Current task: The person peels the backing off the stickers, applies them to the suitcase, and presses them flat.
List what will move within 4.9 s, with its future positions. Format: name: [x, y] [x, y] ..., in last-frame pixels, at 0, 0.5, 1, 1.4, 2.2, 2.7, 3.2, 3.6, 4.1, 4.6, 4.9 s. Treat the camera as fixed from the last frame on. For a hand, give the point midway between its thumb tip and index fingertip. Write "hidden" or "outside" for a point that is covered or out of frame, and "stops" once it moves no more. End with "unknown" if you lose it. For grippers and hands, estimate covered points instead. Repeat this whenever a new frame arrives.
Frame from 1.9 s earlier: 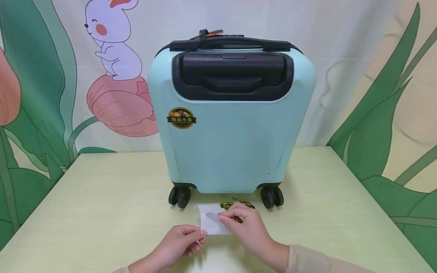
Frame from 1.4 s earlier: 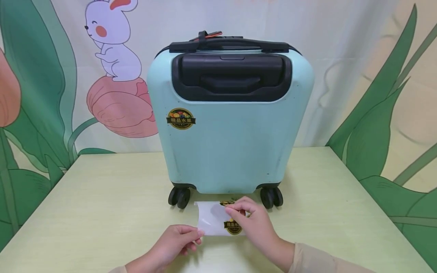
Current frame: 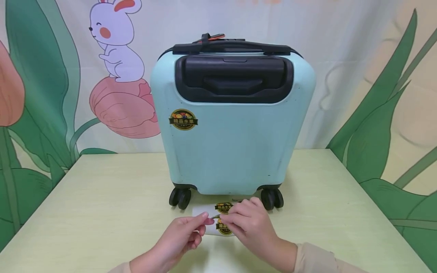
round black and gold fruit sticker: [216, 217] [221, 205] [220, 200] [221, 195] [229, 163] [229, 145] [228, 127] stops
left hand: [213, 213] [213, 206] [211, 198] [212, 194] [194, 147] [199, 107] [213, 107] [217, 118] [217, 115] stops
right hand: [220, 212] [220, 210] [230, 194] [231, 192] [241, 166] [242, 150] [241, 134] [240, 131] stops

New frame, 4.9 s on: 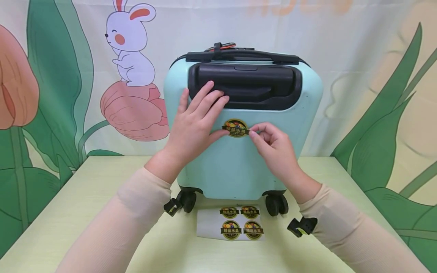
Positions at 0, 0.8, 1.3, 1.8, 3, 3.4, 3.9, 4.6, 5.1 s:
left hand: [227, 117] [226, 113] [230, 122] [231, 118] [234, 122] [235, 120] [233, 109] [240, 120] [240, 115]

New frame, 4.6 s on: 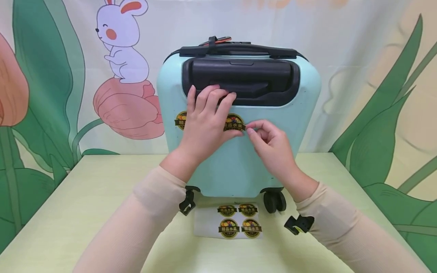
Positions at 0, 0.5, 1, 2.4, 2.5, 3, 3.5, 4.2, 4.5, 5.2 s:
left hand: [237, 118] [237, 112] [234, 105] [229, 121] [225, 131] [232, 146] [239, 146] [247, 138] [245, 136] [248, 142]
right hand: [244, 131] [244, 131] [245, 131] [249, 111] [245, 112] [250, 104] [253, 104] [251, 104] stops

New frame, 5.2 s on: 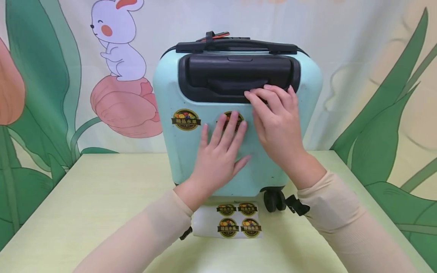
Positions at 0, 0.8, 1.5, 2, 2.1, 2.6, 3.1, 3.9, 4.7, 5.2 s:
round black and gold fruit sticker: [228, 227] [228, 227] [228, 227] [228, 227] [228, 227] [228, 227] [228, 227] [228, 227] [229, 212] [232, 213]
left hand: [247, 141] [237, 143] [237, 144] [244, 147] [243, 154] [227, 184] [217, 209] [220, 229] [224, 215] [226, 211]
right hand: [248, 103] [248, 103] [247, 103] [247, 103] [247, 103] [241, 136] [235, 200] [228, 222] [226, 207] [228, 212]

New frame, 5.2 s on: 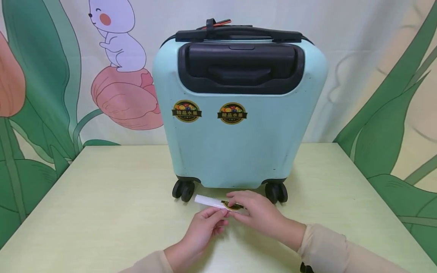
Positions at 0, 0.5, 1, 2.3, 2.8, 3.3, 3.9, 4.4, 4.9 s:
white sticker backing sheet: [226, 206] [225, 207] [224, 206] [226, 196] [232, 215] [235, 229] stops
round black and gold fruit sticker: [234, 206] [232, 204] [233, 203] [234, 189] [239, 193] [233, 198] [233, 189] [233, 183] [238, 176]
left hand: [228, 204] [228, 202] [229, 199] [228, 204] [231, 216] [229, 202] [225, 191] [224, 186] [226, 177]
right hand: [229, 204] [227, 203] [228, 200] [237, 183] [241, 184] [237, 191] [234, 195] [246, 179] [248, 175]

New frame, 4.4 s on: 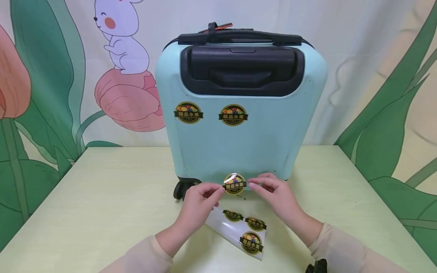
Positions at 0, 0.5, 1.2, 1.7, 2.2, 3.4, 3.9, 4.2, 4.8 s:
round black and gold fruit sticker: [234, 184] [239, 177] [258, 148] [270, 136] [274, 119] stops
left hand: [225, 187] [227, 179] [226, 138] [246, 108] [249, 108] [250, 102] stops
right hand: [246, 180] [248, 176] [267, 154] [280, 141] [284, 126] [283, 124] [282, 124] [283, 124] [288, 122]

